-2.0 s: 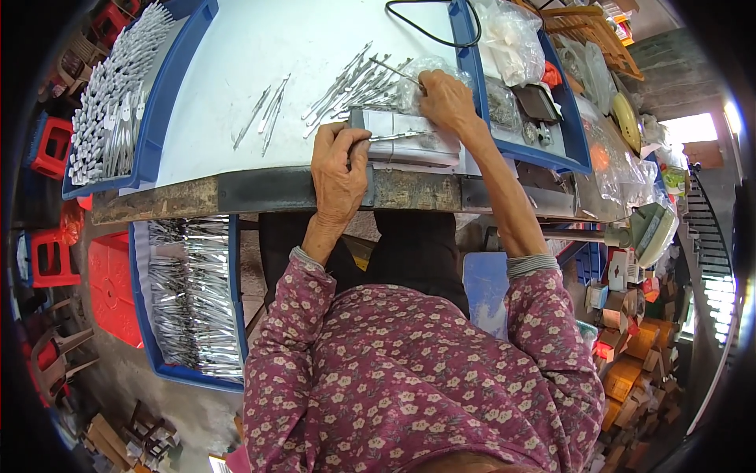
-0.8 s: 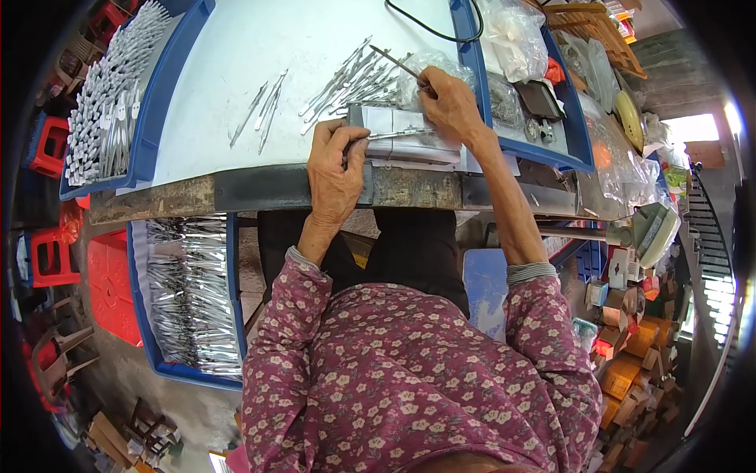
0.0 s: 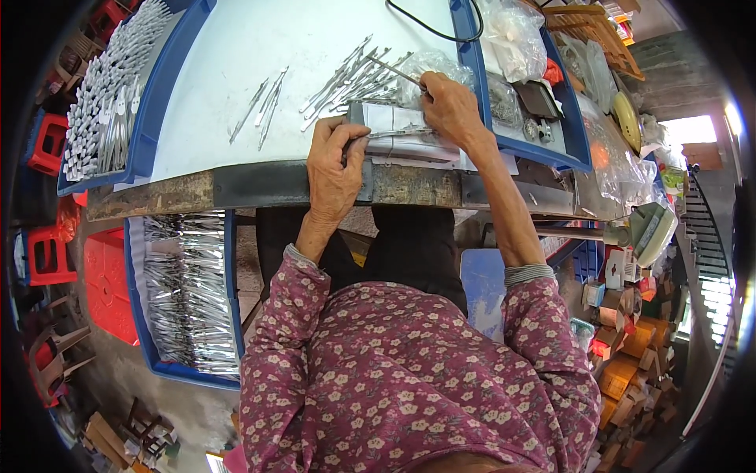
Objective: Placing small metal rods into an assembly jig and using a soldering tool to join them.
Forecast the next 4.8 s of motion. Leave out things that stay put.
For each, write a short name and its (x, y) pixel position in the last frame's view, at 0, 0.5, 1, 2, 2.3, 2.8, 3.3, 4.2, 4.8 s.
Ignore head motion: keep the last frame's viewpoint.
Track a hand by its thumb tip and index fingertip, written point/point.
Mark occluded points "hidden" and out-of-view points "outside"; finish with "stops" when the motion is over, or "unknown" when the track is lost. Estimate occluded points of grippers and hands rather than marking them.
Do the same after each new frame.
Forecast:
black-handled screwdriver: (418, 85) (419, 83) (420, 85) (421, 81) (431, 78) (423, 95) (428, 96) (381, 129) (380, 128)
right hand: (428, 95)/(429, 89) (427, 97)/(429, 91) (429, 97)/(431, 92) (429, 96)/(433, 90) (432, 91)/(436, 81) (404, 114)/(399, 112) (408, 122)/(402, 109) (403, 132)/(393, 124) (399, 130)/(388, 122)

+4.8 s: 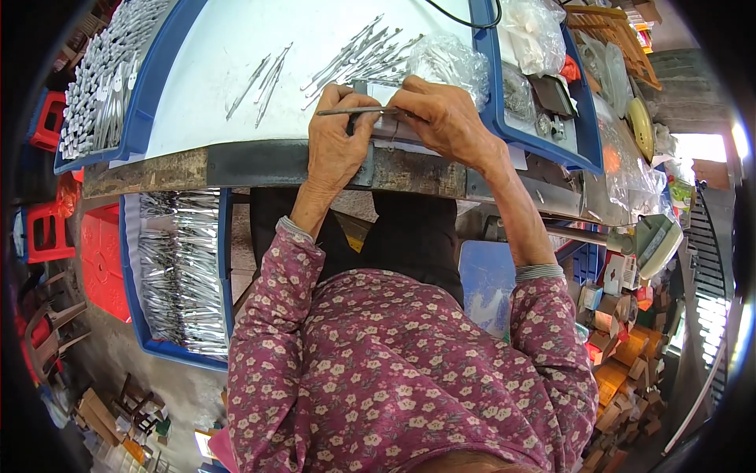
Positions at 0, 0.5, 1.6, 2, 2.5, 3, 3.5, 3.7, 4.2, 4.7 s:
black-handled screwdriver: (385, 110) (389, 99) (472, 91) (447, 74) (455, 90) (577, 113) (501, 97) (526, 102) (452, 57) (401, 85)
right hand: (405, 113)/(394, 104) (400, 114)/(397, 104) (431, 103)/(441, 94) (406, 87)/(423, 74) (408, 98)/(424, 88) (528, 88)/(533, 72) (454, 96)/(469, 90) (441, 93)/(456, 80) (446, 77)/(447, 72) (421, 99)/(400, 82)

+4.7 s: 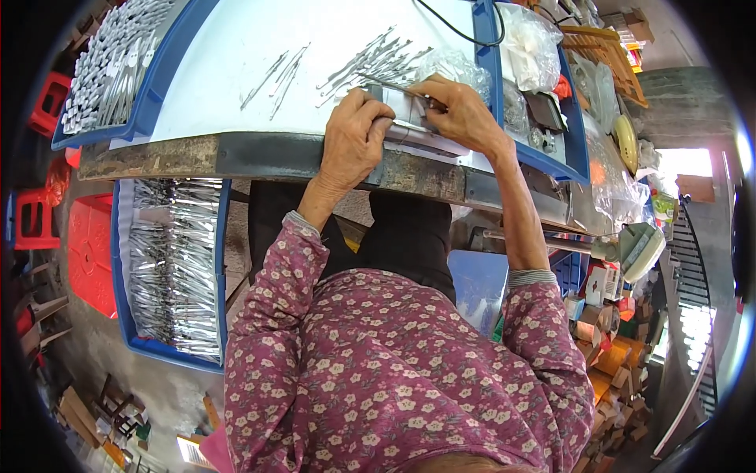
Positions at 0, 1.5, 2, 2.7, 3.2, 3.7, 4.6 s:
black-handled screwdriver: (413, 93) (464, 96) (465, 107) (456, 128) (440, 165) (442, 156) (455, 87)
thin metal rod: hidden hidden (346, 99) (415, 119) (420, 135) (419, 134) (406, 122)
left hand: (383, 120)/(387, 115) (328, 78)/(325, 73) (321, 82)/(321, 75) (380, 115)/(381, 108) (401, 133)/(402, 128) (402, 132)/(404, 128) (397, 123)/(397, 119)
right hand: (431, 108)/(412, 91) (451, 120)/(456, 98) (449, 132)/(453, 114) (455, 134)/(458, 120) (446, 155)/(443, 139) (448, 155)/(439, 140) (428, 103)/(430, 90)

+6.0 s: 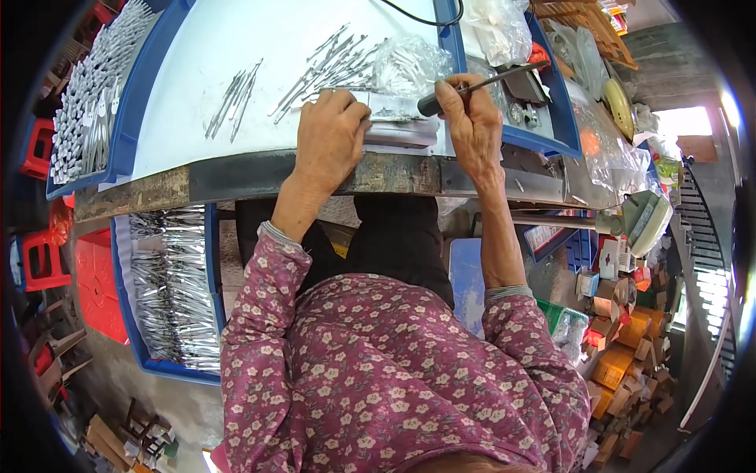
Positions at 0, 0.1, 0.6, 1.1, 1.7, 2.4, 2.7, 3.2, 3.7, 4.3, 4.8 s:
black-handled screwdriver: (475, 88) (467, 75) (405, 57) (406, 58) (421, 38) (425, 70) (423, 85) (415, 162) (405, 168) (401, 97) (405, 77)
thin metal rod: (385, 119) (379, 118) (243, 97) (238, 107) hidden hidden hidden hidden hidden hidden hidden
thin metal rod: hidden hidden hidden hidden hidden (296, 94) (270, 88) (371, 129) (367, 136) (376, 115) (368, 119)
left hand: (362, 120)/(362, 112) (355, 120)/(356, 116) (233, 116)/(230, 114) (226, 114)/(223, 109) (284, 103)/(281, 101) (271, 121)/(267, 113) (253, 109)/(248, 102) (351, 132)/(353, 122) (351, 134)/(354, 125) (352, 118)/(353, 115) (357, 121)/(357, 116)
right hand: (440, 86)/(448, 87) (436, 77)/(444, 74) (416, 69)/(419, 67) (416, 70)/(417, 65) (414, 60)/(423, 60) (413, 99)/(421, 98) (415, 113)/(417, 105) (410, 144)/(394, 125) (404, 151)/(384, 134) (403, 110)/(393, 99) (377, 100)/(383, 84)

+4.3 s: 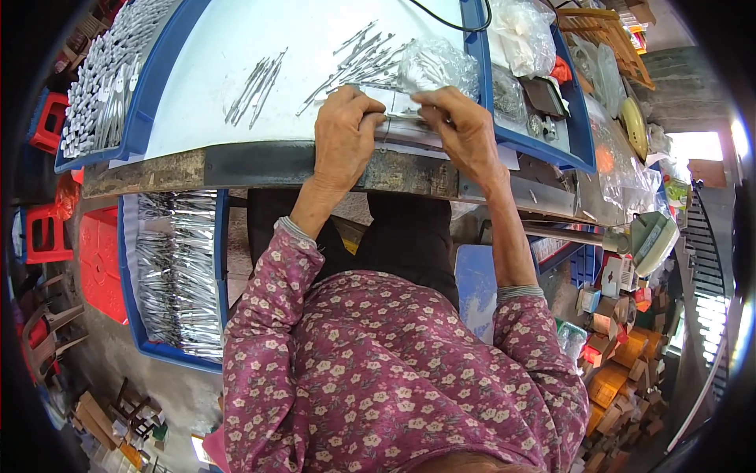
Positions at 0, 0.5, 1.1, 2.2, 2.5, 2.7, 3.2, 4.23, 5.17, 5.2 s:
black-handled screwdriver: (425, 99) (433, 79) (466, 85) (486, 89) (459, 59) (427, 61) (423, 63) stops
thin metal rod: (399, 115) (390, 118) (394, 118) (397, 117) (325, 89) (287, 80) (288, 88) (282, 93) stops
thin metal rod: hidden hidden hidden hidden (326, 85) (326, 85) (326, 85) (314, 79) (383, 111) (383, 111)
left hand: (376, 115)/(377, 112) (380, 118)/(381, 114) (378, 117)/(378, 113) (369, 118)/(369, 114) (304, 101)/(302, 97) (267, 103)/(263, 100) (284, 108)/(284, 101) (295, 97)/(291, 94) (363, 118)/(357, 115) (362, 118)/(356, 114)
right hand: (427, 112)/(418, 101) (403, 100)/(410, 85) (430, 89)/(441, 87) (451, 84)/(454, 86) (451, 68)/(450, 63) (436, 73)/(434, 68) (437, 74)/(439, 72) (429, 72)/(436, 64) (429, 74)/(433, 70) (430, 74)/(433, 70)

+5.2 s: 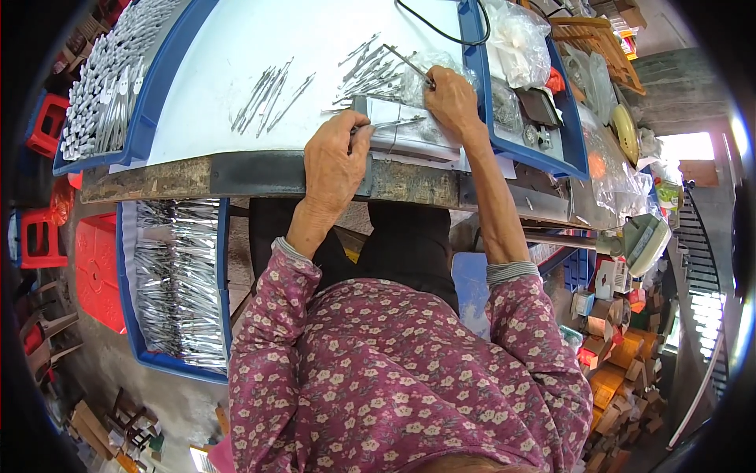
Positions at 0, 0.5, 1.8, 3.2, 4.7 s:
black-handled screwdriver: (422, 73) (425, 72) (450, 67) (440, 100) (423, 105)
right hand: (431, 86)/(434, 83) (434, 86)/(436, 80) (438, 87)/(439, 77) (419, 121)/(408, 111) (414, 126)/(420, 102)

